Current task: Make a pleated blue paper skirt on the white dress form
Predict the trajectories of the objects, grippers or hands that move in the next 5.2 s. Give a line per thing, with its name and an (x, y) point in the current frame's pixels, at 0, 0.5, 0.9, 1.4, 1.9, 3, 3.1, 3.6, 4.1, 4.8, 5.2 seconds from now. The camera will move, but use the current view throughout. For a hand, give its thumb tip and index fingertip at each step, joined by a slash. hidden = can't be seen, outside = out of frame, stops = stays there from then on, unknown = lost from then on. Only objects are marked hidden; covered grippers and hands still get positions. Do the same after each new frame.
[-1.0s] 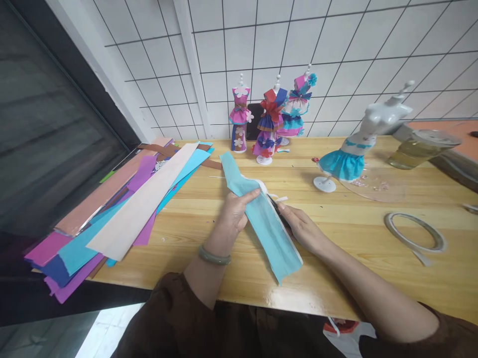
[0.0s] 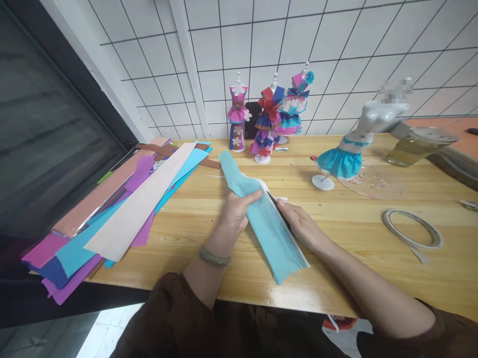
light blue paper strip with white edge: (261, 214) (264, 216) (264, 214) (263, 215) (257, 208) (252, 207) (252, 207) (243, 203) (243, 202) (255, 210) (258, 212)
black and yellow snips: (276, 204) (278, 203) (277, 203) (279, 204) (283, 206) (306, 193) (305, 194) (309, 195) (316, 187) (284, 211) (283, 211)
left hand: (265, 192)/(257, 185) (270, 195)/(263, 187) (269, 193)/(260, 186) (269, 194)/(260, 187) (258, 187)/(250, 183) (247, 183)/(239, 176) (246, 183)/(239, 177) (233, 179)/(228, 173) (234, 180)/(229, 177) (255, 186)/(250, 184) (260, 189)/(253, 185)
right hand: (277, 201)/(267, 217) (279, 199)/(267, 212) (278, 200)/(267, 214) (280, 198)/(274, 216) (284, 194)/(275, 215) (312, 179)/(300, 184) (307, 180)/(294, 186) (308, 180)/(293, 189) (316, 176)/(297, 181) (283, 199)/(273, 218) (283, 199)/(272, 218)

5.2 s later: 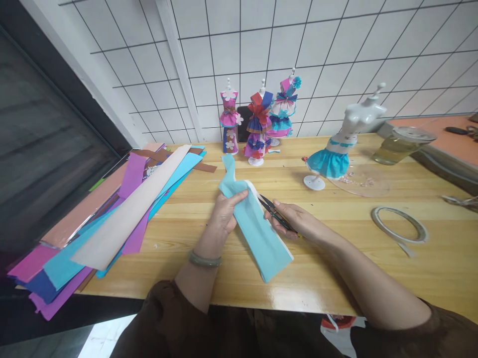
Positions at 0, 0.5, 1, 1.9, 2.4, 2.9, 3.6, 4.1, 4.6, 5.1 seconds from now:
light blue paper strip with white edge: (251, 215) (251, 215) (253, 218) (260, 218) stops
black and yellow snips: (276, 213) (276, 213) (273, 212) (272, 207) stops
left hand: (252, 191)/(246, 188) (252, 192)/(246, 187) (257, 195)/(251, 190) (268, 198)/(260, 192) stops
right hand: (275, 201)/(266, 220) (273, 201)/(266, 220) (272, 200)/(264, 217) (272, 198)/(277, 222) (271, 199)/(276, 217) stops

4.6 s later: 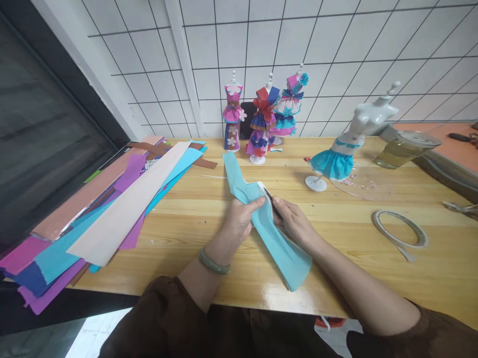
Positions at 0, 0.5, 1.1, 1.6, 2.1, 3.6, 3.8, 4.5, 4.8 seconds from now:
light blue paper strip with white edge: (264, 219) (263, 219) (264, 219) (259, 219) (256, 225) (270, 225) stops
left hand: (271, 198)/(260, 188) (271, 198)/(261, 190) (272, 199)/(262, 190) (249, 181)/(253, 185) (251, 186)/(249, 185) (269, 198)/(262, 187) stops
right hand: (273, 198)/(280, 216) (273, 197)/(280, 216) (273, 198)/(281, 217) (270, 201)/(278, 219) (267, 207)/(273, 223) (277, 194)/(267, 211) (278, 194)/(266, 208) (278, 195)/(268, 212) (277, 195)/(269, 212)

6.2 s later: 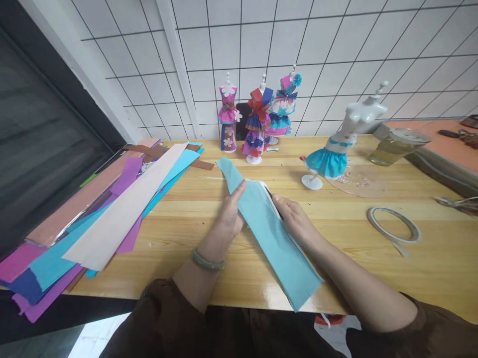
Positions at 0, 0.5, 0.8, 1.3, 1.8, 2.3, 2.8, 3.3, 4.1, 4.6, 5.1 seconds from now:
light blue paper strip with white edge: (266, 227) (262, 228) (262, 228) (263, 229) (263, 231) (265, 231) (270, 233) (271, 233) (271, 234) (271, 233) (265, 237)
left hand: (249, 182)/(256, 184) (241, 184)/(244, 184) (242, 184)/(242, 180) (252, 190)/(245, 184) (261, 195)/(253, 188) (264, 196)/(255, 189) (266, 198)/(259, 190) (266, 198)/(260, 191) (266, 198)/(260, 190) (265, 198)/(260, 190) (249, 185)/(250, 189)
right hand: (271, 196)/(270, 213) (267, 203)/(270, 219) (268, 200)/(261, 214) (267, 201)/(269, 218) (270, 197)/(277, 217) (268, 197)/(273, 215) (269, 196)/(264, 213) (269, 196)/(259, 210) (268, 196)/(265, 214) stops

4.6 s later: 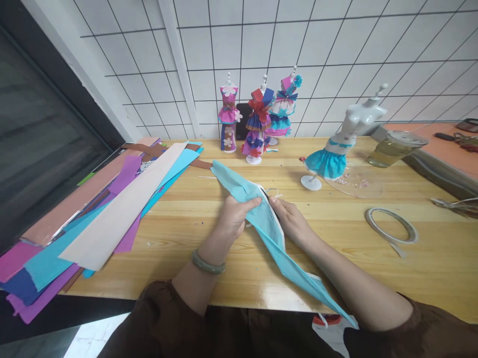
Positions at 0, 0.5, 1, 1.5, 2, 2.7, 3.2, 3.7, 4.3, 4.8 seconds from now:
light blue paper strip with white edge: (271, 234) (264, 237) (265, 235) (266, 237) (268, 239) (269, 239) (269, 240) (270, 241) (263, 241) (267, 243)
left hand: (265, 198)/(260, 190) (249, 185)/(250, 189) (257, 193)/(249, 190) (265, 198)/(257, 194) (268, 201)/(260, 194) (267, 201)/(260, 193) (267, 201)/(259, 193) (268, 201)/(260, 193) (253, 191)/(248, 189) (258, 194)/(251, 191)

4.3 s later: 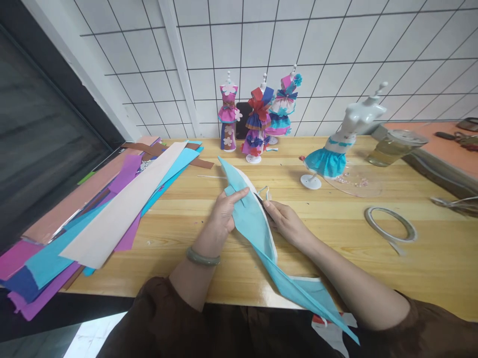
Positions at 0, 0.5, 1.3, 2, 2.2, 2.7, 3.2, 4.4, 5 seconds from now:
light blue paper strip with white edge: (262, 240) (267, 242) (270, 243) (271, 242) (270, 242) (270, 240) (267, 243) (270, 249) (272, 249)
left hand: (252, 189)/(247, 188) (258, 192)/(251, 190) (264, 196)/(256, 192) (264, 196)/(255, 190) (264, 196)/(255, 191) (264, 196)/(255, 191) (242, 182)/(239, 181) (259, 192)/(250, 189) (262, 196)/(253, 191)
right hand: (263, 202)/(265, 218) (264, 200)/(261, 216) (266, 197)/(262, 214) (266, 197)/(261, 213) (265, 197)/(261, 213) (266, 197)/(262, 214) (265, 200)/(265, 217) (264, 200)/(260, 216) (264, 198)/(256, 212)

